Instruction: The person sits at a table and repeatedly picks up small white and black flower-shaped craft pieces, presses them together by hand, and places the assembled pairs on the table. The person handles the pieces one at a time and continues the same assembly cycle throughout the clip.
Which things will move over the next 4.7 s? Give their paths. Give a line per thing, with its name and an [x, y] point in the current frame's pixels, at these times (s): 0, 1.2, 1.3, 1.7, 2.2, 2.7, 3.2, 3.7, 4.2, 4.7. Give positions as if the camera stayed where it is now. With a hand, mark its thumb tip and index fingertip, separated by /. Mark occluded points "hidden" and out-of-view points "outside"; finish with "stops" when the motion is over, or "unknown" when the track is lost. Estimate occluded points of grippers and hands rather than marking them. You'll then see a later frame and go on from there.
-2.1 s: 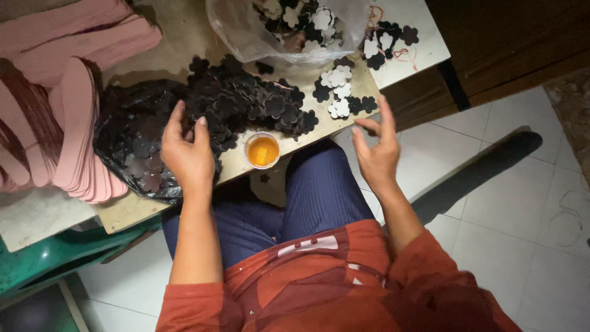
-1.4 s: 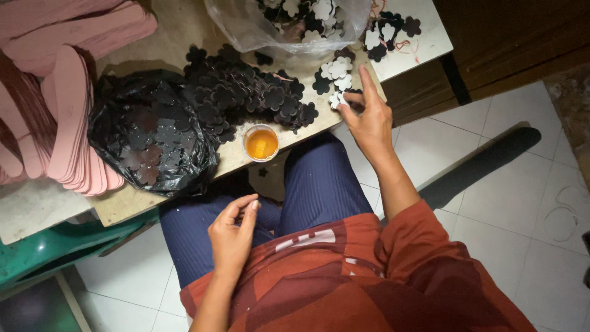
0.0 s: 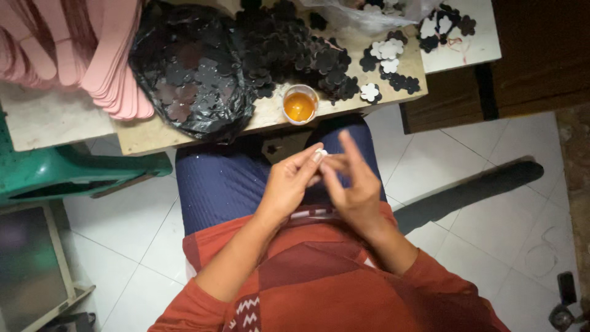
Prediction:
black-and-white flower piece: [319, 155] [269, 166] [268, 165] [272, 164] [278, 164] [284, 169] [284, 171] [284, 172] [281, 179] [273, 172]
left hand: [317, 156]/[323, 144] [263, 165]/[267, 151] [263, 165]/[265, 150] [265, 165]/[267, 149] [268, 167]/[268, 147] [272, 173]/[272, 151] [270, 173]/[269, 153] [269, 173]/[269, 152] [275, 177]/[278, 156] [209, 140]/[215, 137]
right hand: [326, 164]/[347, 130] [281, 128]/[295, 106] [286, 132]/[302, 109] [291, 145]/[306, 119] [303, 175]/[297, 165] [292, 183]/[278, 170] [308, 190]/[292, 186] [321, 170]/[317, 128] [288, 179]/[297, 141] [285, 173]/[295, 143]

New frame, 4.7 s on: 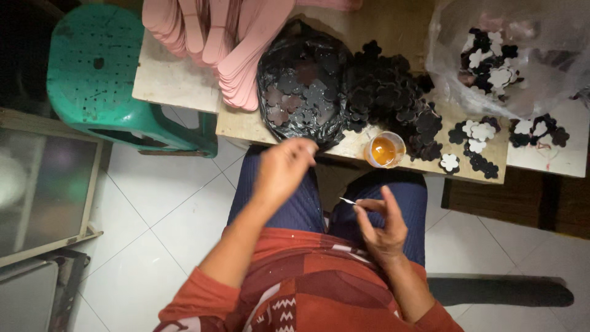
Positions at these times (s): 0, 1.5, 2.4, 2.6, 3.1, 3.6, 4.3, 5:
black-and-white flower piece: [348, 201] [358, 187] [361, 195] [354, 198] [355, 209] [349, 218] [345, 217] [343, 215]
dark flower piece: hidden [328, 180] [330, 217] [331, 218] [336, 207] [336, 219] hidden hidden
left hand: [307, 152]/[310, 151] [324, 177]/[327, 170] [328, 211]/[331, 199] [328, 212]/[337, 205] [333, 207]/[335, 195] [328, 200]/[341, 193] [332, 202]/[342, 193] [339, 214]/[339, 187]
right hand: [358, 207]/[386, 185] [366, 195]/[400, 176] [370, 203]/[406, 175] [364, 206]/[396, 177] [370, 211]/[390, 181] [365, 219]/[382, 186] [358, 217]/[378, 185] [360, 211]/[381, 182]

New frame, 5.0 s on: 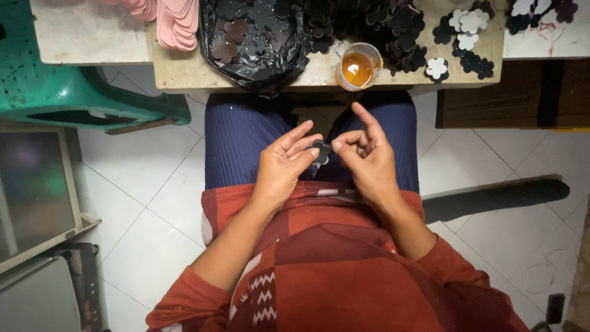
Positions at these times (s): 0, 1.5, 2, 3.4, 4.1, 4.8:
right hand: [338, 144]/[357, 106] [337, 144]/[353, 109] [330, 147]/[345, 109] [333, 144]/[349, 109] [333, 148]/[343, 111] [333, 149]/[343, 112]

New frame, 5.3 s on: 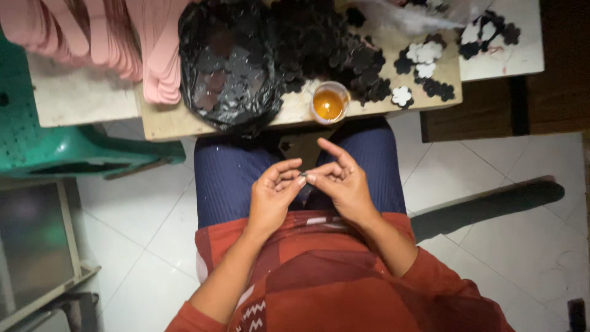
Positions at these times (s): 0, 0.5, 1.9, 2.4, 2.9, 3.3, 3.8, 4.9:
black-and-white flower piece: [401, 96] [401, 96] [401, 96] [404, 93] [358, 157] [323, 182] [318, 190] [320, 186]
black flower piece: [407, 103] [407, 103] [407, 103] hidden hidden hidden hidden [328, 191]
left hand: [302, 180]/[298, 162] [300, 175]/[300, 160] [289, 160]/[288, 148] [291, 158]/[292, 147] [310, 173]/[311, 158] [317, 191]/[320, 171] [314, 199]/[318, 179] [322, 191]/[323, 169]
right hand: [313, 177]/[322, 143] [315, 178]/[323, 141] [426, 90]/[464, 59] [416, 95]/[452, 59] [372, 162]/[399, 141] [331, 196]/[356, 165] [326, 207]/[343, 160] [336, 190]/[352, 159]

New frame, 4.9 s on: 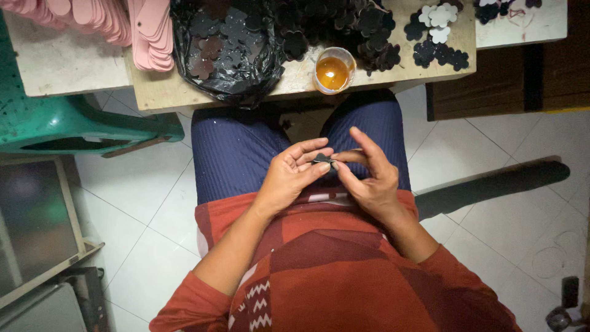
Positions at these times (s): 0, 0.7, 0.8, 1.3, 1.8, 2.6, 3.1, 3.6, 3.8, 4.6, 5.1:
black-and-white flower piece: [322, 160] [321, 162] [320, 157] [316, 156] [314, 156] [292, 151] [291, 147] [291, 146] [291, 146] [307, 152] [309, 155]
black flower piece: [330, 166] [435, 52] [407, 44] stops
left hand: [324, 165]/[326, 141] [318, 159]/[324, 151] [312, 158]/[321, 145] [310, 157]/[309, 133] [307, 158]/[313, 144] [294, 150]/[293, 133] [289, 144]/[290, 127] [290, 144]/[290, 128] [289, 144]/[288, 128] [297, 155]/[297, 131] [298, 156]/[301, 134]
right hand: [339, 163]/[357, 129] [445, 58]/[503, 33] [435, 51]/[482, 12] [336, 157]/[357, 122] [338, 149]/[355, 109] [315, 93]/[332, 71] [313, 90]/[332, 70] [322, 111]/[341, 85] [322, 117]/[339, 89] [320, 166]/[312, 153] [322, 169]/[313, 155]

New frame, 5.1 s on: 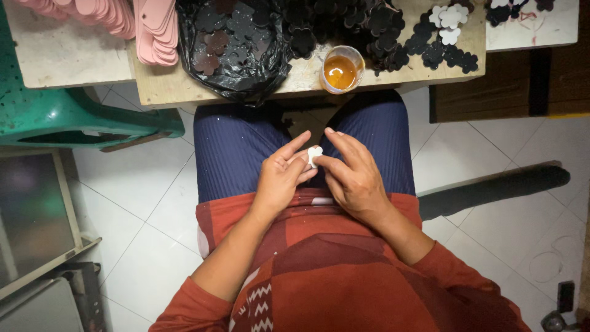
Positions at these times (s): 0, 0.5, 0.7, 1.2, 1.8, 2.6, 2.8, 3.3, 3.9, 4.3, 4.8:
black-and-white flower piece: [314, 155] [312, 154] [311, 154] [317, 166] [312, 151] [311, 149] [310, 149] [312, 146] [298, 153] [313, 149] [324, 156]
brown flower piece: hidden hidden hidden hidden hidden [221, 22] [222, 37] [262, 113] [278, 132] [289, 145] [304, 162]
left hand: [304, 156]/[307, 134] [301, 152]/[301, 131] [300, 152]/[299, 130] [310, 161]/[312, 138] [211, 68]/[208, 59] [209, 20]/[203, 12] [209, 28]/[215, 31] [251, 106]/[257, 105] [320, 175]/[329, 163] [330, 198]/[340, 184] [295, 158]/[304, 143]
right hand: [329, 170]/[320, 156] [337, 179]/[326, 172] [355, 168]/[351, 157] [328, 164]/[333, 134] [325, 154]/[328, 126] [322, 151]/[326, 124] [322, 151]/[325, 123] [323, 149]/[327, 122] [315, 154]/[323, 132] [324, 154]/[346, 121] [339, 155]/[349, 117]

